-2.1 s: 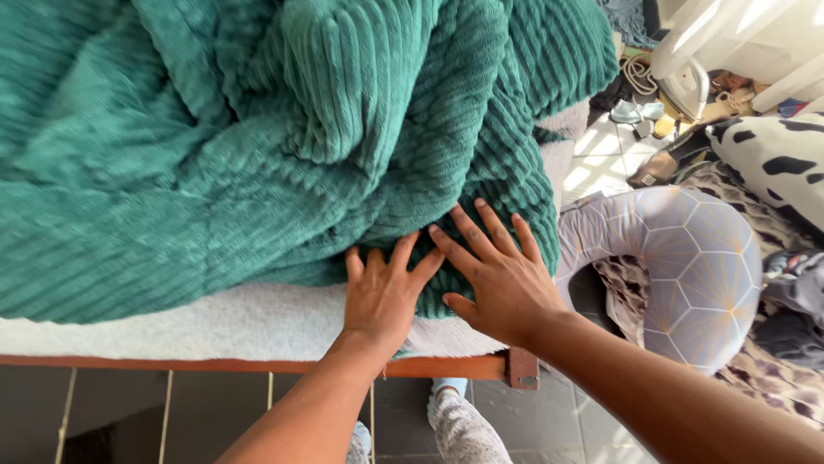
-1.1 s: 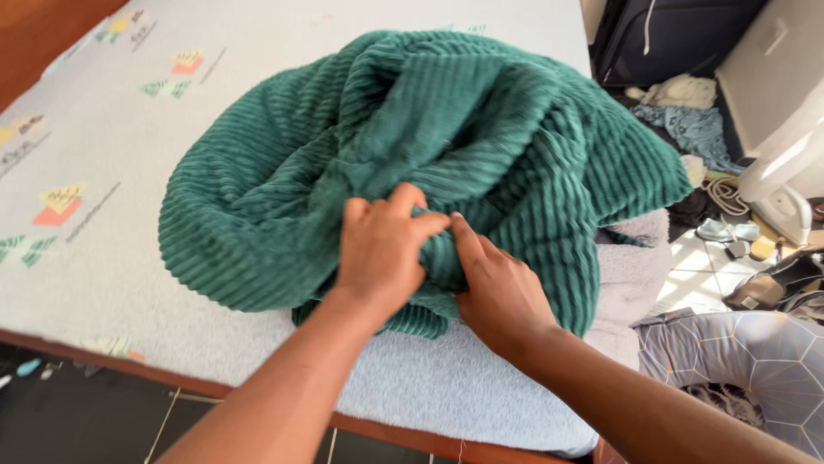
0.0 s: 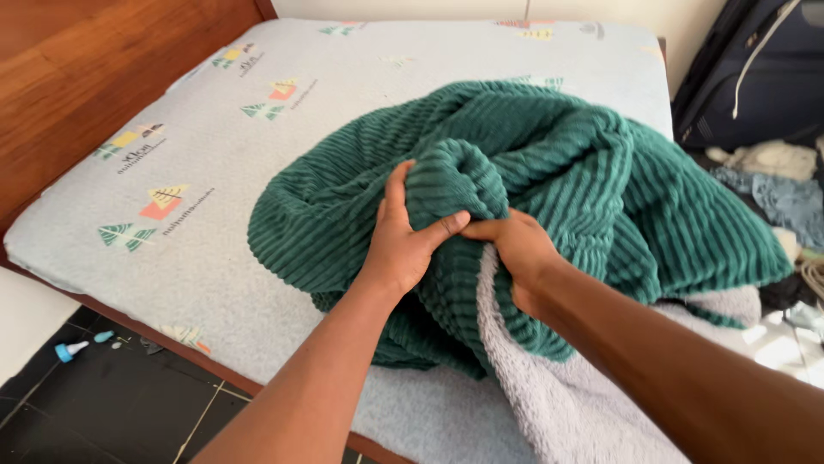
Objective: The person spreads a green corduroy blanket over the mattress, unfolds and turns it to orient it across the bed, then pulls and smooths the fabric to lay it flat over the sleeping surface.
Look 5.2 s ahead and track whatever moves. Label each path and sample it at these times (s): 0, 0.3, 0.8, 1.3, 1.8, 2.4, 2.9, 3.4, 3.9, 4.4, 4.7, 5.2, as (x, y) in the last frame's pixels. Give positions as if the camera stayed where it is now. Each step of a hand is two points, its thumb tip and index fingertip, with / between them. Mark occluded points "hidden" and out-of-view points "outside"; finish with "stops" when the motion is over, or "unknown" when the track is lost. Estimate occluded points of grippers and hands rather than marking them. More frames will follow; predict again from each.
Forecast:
green corduroy blanket with grey fleece lining: (515, 226) (535, 234) (503, 214) (448, 192) (437, 196) (456, 213) (445, 219) (462, 234) (449, 239) (417, 210) (392, 195) (337, 176)
left hand: (465, 217)/(410, 159) (430, 223)/(410, 177) (350, 161)/(333, 126) (330, 141)/(308, 124) (374, 207)/(347, 184) (333, 169)/(322, 144) (353, 212)/(310, 211) (330, 219)/(298, 184) (348, 176)/(313, 154) (319, 235)/(315, 198) (285, 187)/(281, 160) (251, 125)/(233, 82)
right hand: (466, 221)/(457, 209) (457, 231)/(496, 182) (413, 283)/(391, 190) (376, 205)/(378, 126) (346, 183)/(365, 117) (399, 276)/(413, 207) (371, 226)/(377, 211) (341, 333)/(367, 241) (369, 270)/(405, 245) (319, 192)/(350, 176) (285, 202)/(345, 173) (227, 244)/(290, 188)

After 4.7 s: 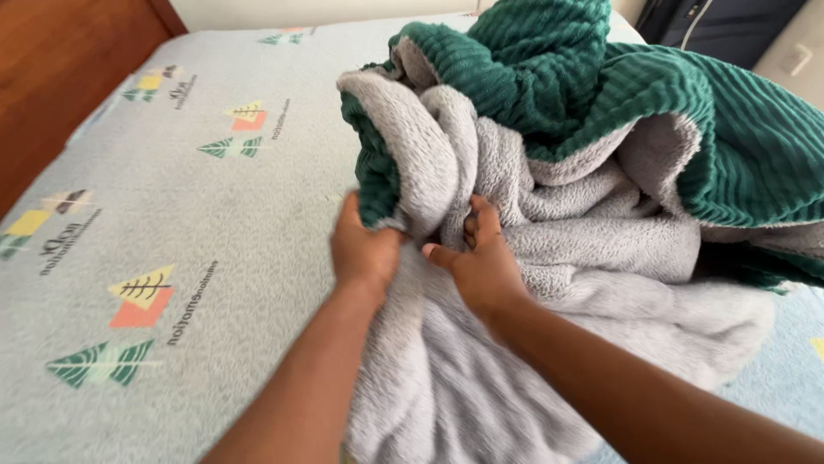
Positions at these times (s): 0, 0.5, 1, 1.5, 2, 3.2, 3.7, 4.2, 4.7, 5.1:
green corduroy blanket with grey fleece lining: (579, 206) (514, 198) (514, 201) (553, 184) (537, 193) (468, 186) (385, 161) (413, 199) (412, 241) (380, 235)
left hand: (402, 228)/(381, 196) (332, 159)/(310, 104) (435, 230)/(410, 167) (384, 251)/(413, 237) (348, 262)/(370, 216) (339, 163)/(322, 173) (234, 135)/(213, 106) (258, 201)/(244, 148) (266, 221)/(250, 159) (257, 217)/(247, 158)
right hand: (426, 247)/(477, 193) (347, 324)/(409, 228) (367, 254)/(371, 248) (426, 250)/(372, 183) (466, 256)/(435, 196) (317, 213)/(355, 196) (204, 211)/(265, 160) (352, 252)/(350, 238) (318, 345)/(333, 321) (320, 265)/(335, 238)

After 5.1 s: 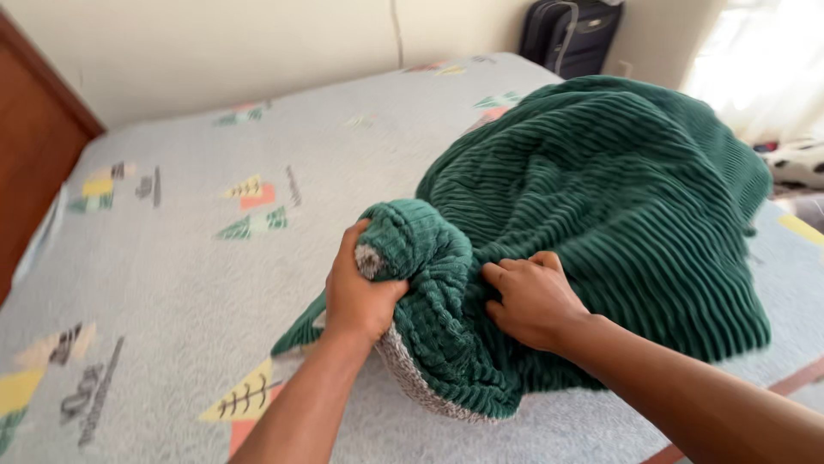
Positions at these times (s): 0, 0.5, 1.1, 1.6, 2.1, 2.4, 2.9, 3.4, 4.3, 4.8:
green corduroy blanket with grey fleece lining: (560, 251) (444, 277) (394, 286) (409, 301) (443, 286) (452, 279) (461, 272) (460, 287) (581, 263) (612, 256)
left hand: (399, 284)/(367, 226) (243, 302)/(215, 244) (120, 380)/(61, 314) (264, 339)/(198, 298) (466, 307)/(439, 255) (413, 301)/(416, 283) (307, 298)/(279, 267) (542, 359)/(541, 285) (676, 248)/(608, 229) (683, 290)/(666, 279)
right hand: (484, 309)/(481, 279) (323, 350)/(332, 353) (255, 422)/(254, 400) (391, 325)/(384, 306) (405, 411)/(397, 394) (459, 297)/(444, 267) (488, 303)/(482, 262) (545, 301)/(531, 303) (660, 331)/(648, 297) (742, 244)/(777, 262)

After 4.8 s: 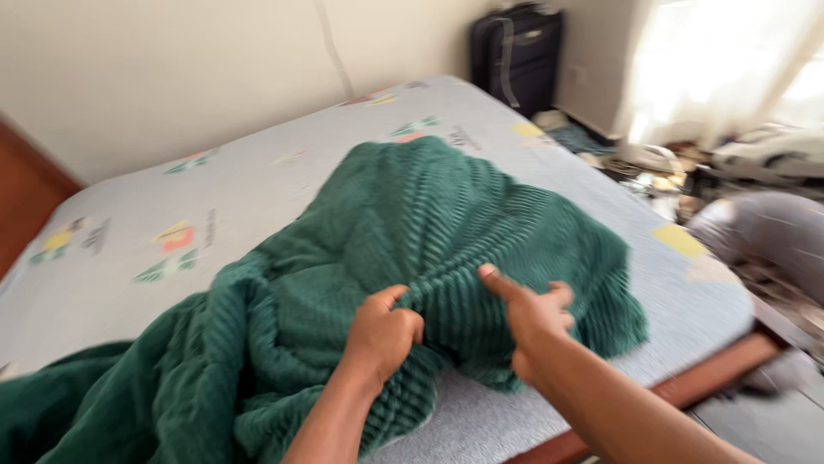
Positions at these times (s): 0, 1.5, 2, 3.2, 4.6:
green corduroy blanket with grey fleece lining: (354, 296) (475, 217) (531, 171) (599, 144) (582, 201)
left hand: (410, 332)/(419, 317) (689, 229)/(554, 200) (593, 222)/(575, 214) (648, 136)/(594, 167) (653, 145)/(650, 149)
right hand: (494, 280)/(557, 295) (598, 233)/(586, 221) (622, 214)/(591, 229) (659, 146)/(620, 166) (641, 143)/(643, 184)

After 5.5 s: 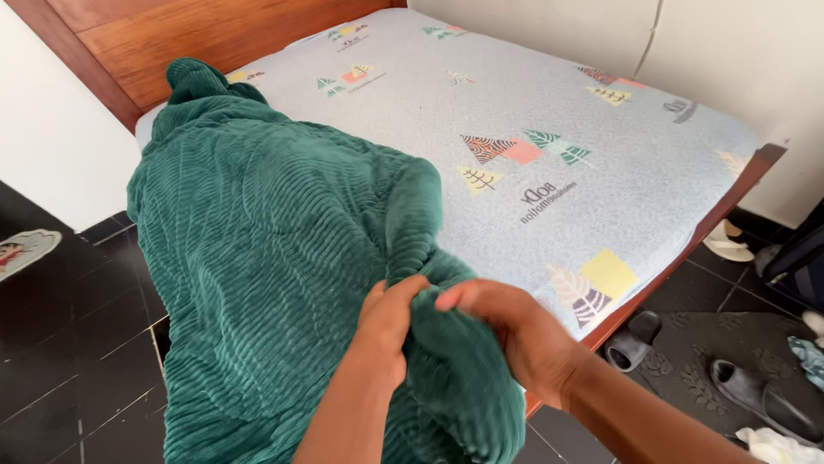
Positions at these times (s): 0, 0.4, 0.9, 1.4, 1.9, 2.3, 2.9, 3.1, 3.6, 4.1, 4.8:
green corduroy blanket with grey fleece lining: (303, 271) (337, 250) (348, 212) (365, 182) (382, 168) (404, 155) (405, 167) (436, 173) (499, 151) (460, 179) (519, 149)
left hand: (423, 280)/(419, 281) (454, 286)/(474, 313) (491, 212)/(417, 238) (482, 179)/(489, 182) (499, 127)/(481, 138) (518, 147)/(510, 149) (474, 203)/(475, 199) (499, 208)/(445, 184) (565, 154)/(512, 166) (524, 199)/(524, 202) (603, 154)/(611, 106)
right hand: (480, 302)/(456, 302) (513, 259)/(505, 242) (528, 235)/(518, 198) (523, 165)/(499, 181) (543, 149)/(537, 151) (533, 169)/(525, 175) (536, 161)/(522, 165) (595, 144)/(576, 138) (615, 157)/(600, 156) (547, 166)/(537, 180) (657, 120)/(647, 115)

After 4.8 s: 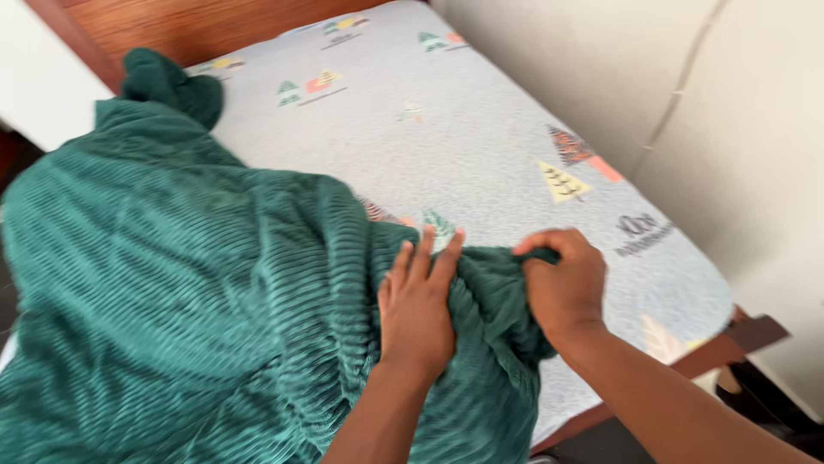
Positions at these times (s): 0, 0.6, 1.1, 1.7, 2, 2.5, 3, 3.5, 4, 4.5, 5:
green corduroy blanket with grey fleece lining: (245, 296) (241, 289) (237, 279) (308, 259) (350, 244) (372, 252) (376, 256) (390, 255) (370, 273) (381, 294) (358, 310)
left hand: (424, 300)/(449, 233) (432, 301)/(435, 268) (393, 377)/(432, 354) (476, 233)/(466, 245) (522, 249)/(508, 235) (571, 277)/(547, 257) (495, 200)/(473, 245) (584, 199)/(559, 203) (632, 270)/(600, 280) (503, 250)/(470, 263) (496, 277)/(453, 286)
right hand: (530, 263)/(517, 252) (476, 278)/(463, 287) (496, 273)/(493, 271) (543, 281)/(522, 258) (576, 205)/(573, 237) (566, 202)/(546, 214) (604, 212)/(586, 203) (616, 250)/(583, 242) (572, 246)/(563, 252) (596, 214)/(581, 221) (629, 207)/(622, 212)

